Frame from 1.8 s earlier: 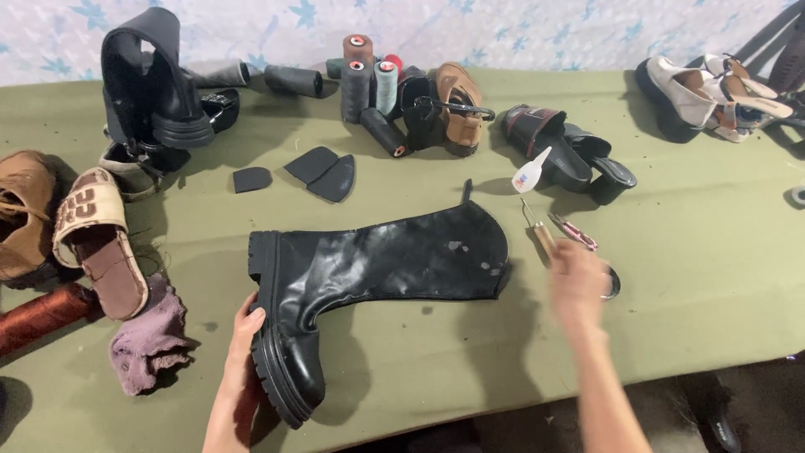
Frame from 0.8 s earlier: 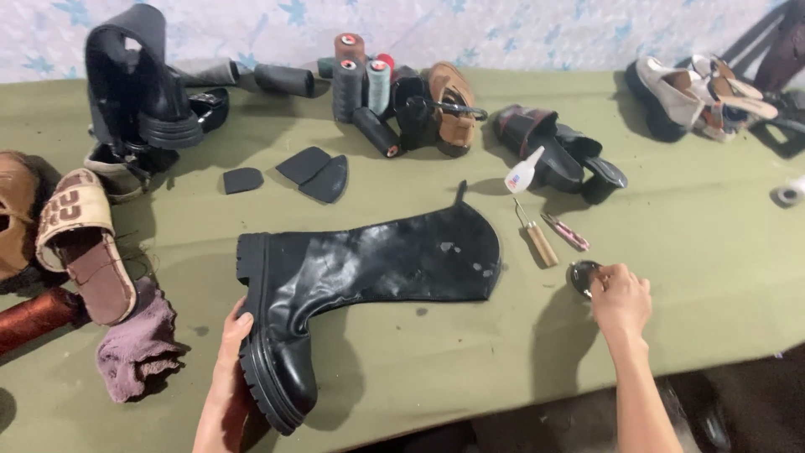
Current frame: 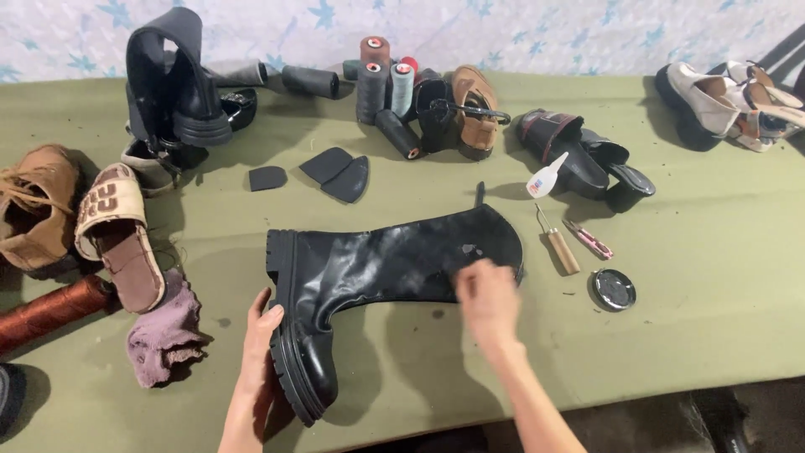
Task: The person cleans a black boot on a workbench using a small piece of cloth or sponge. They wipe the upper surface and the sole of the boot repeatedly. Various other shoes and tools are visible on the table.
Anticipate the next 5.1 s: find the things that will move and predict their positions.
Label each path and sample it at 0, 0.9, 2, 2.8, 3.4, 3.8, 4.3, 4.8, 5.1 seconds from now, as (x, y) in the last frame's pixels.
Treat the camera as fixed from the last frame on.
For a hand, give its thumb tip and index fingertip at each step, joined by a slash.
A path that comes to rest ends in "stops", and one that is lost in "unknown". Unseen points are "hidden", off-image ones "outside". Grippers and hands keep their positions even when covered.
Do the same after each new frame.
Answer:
small dark polishing sponge: hidden (432, 252) hidden hidden (362, 261) (340, 239) (301, 231) hidden hidden
left hand: (280, 307)/(270, 290) (279, 305)/(264, 291) (273, 304)/(288, 293) (275, 308)/(269, 287) stops
right hand: (468, 282)/(462, 285) (439, 255)/(440, 259) (470, 216)/(471, 219) (358, 286)/(361, 283) (366, 271)/(372, 272) (348, 247)/(351, 247) (314, 239)/(315, 242) (423, 234)/(417, 233) (406, 253)/(398, 246)

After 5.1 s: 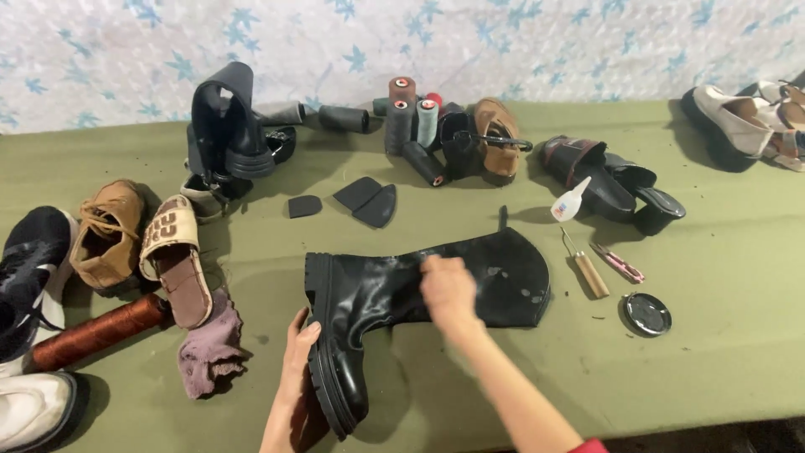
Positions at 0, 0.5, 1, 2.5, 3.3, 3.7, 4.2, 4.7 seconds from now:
small dark polishing sponge: hidden hidden hidden (494, 307) (473, 274) (463, 268) (451, 260) hidden
right hand: (434, 277)/(426, 270) (447, 278)/(445, 276) (453, 298)/(443, 293) (510, 316)/(498, 318) (482, 284)/(479, 279) (475, 271)/(468, 264) (457, 270)/(455, 270) (497, 232)/(500, 236)

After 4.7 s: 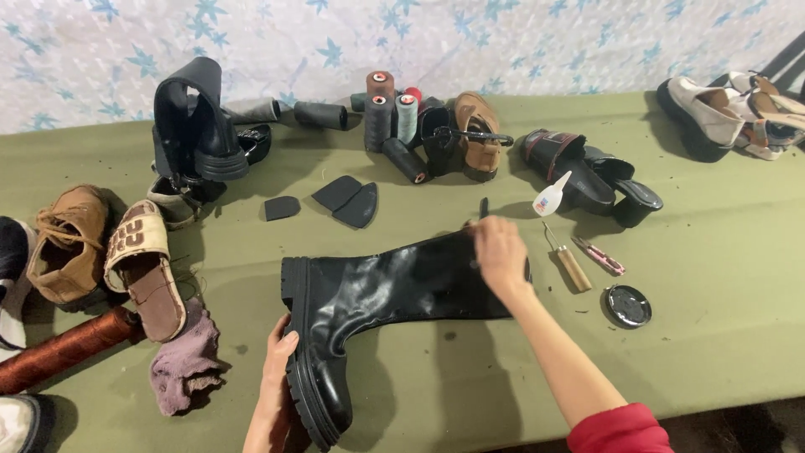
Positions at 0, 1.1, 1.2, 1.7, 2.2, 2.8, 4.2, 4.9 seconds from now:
small dark polishing sponge: hidden hidden hidden hidden (467, 264) (471, 286) hidden hidden
right hand: (478, 227)/(482, 231) (483, 238)/(481, 229) (487, 244)/(486, 239) (501, 255)/(488, 245) (473, 272)/(469, 269) (480, 297)/(472, 296) (481, 285)/(465, 282) (461, 259)/(453, 256)

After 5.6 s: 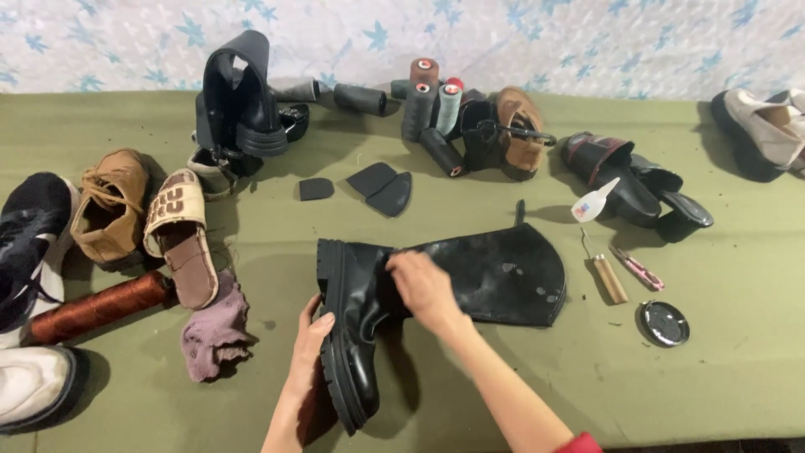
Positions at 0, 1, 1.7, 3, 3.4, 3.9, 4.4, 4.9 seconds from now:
right hand: (400, 274)/(391, 268) (449, 274)/(444, 273) (420, 315)/(418, 313) (491, 313)/(489, 313) (531, 319)/(520, 312) (548, 305)/(537, 292) (556, 276)/(553, 274) (658, 302)/(647, 298)

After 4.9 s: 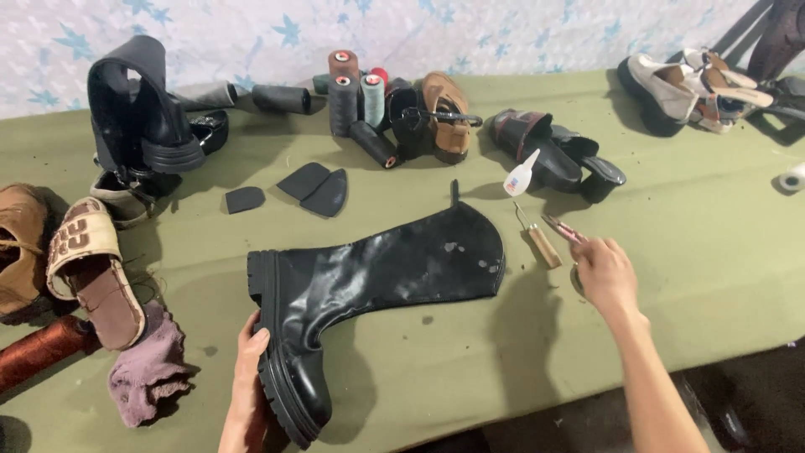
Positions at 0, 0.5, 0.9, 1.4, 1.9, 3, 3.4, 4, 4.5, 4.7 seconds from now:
small dark polishing sponge: hidden (600, 278) hidden hidden hidden (461, 210) hidden hidden hidden hidden
right hand: (587, 258)/(578, 256) (605, 284)/(598, 277) (472, 265)/(458, 256) (503, 240)/(497, 237) (496, 245)/(482, 235) (470, 218)/(463, 217) (462, 220)/(458, 218) (467, 268)/(465, 270) (485, 260)/(484, 256) (481, 254)/(472, 248)

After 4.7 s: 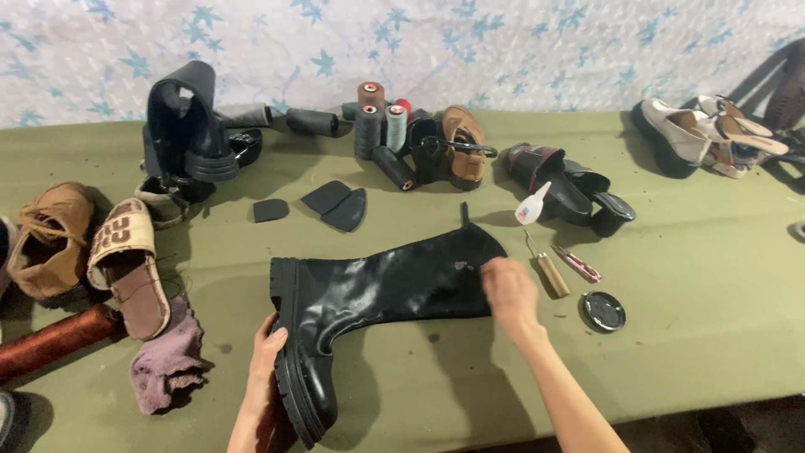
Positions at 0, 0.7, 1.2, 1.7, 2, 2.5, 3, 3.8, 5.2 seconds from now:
right hand: (493, 278)/(485, 272) (440, 276)/(436, 273) (443, 250)/(438, 248) (448, 237)/(444, 234) (408, 256)/(405, 249) (412, 252)/(410, 252) (405, 282)/(392, 280) (500, 261)/(493, 253) (427, 292)/(423, 292)

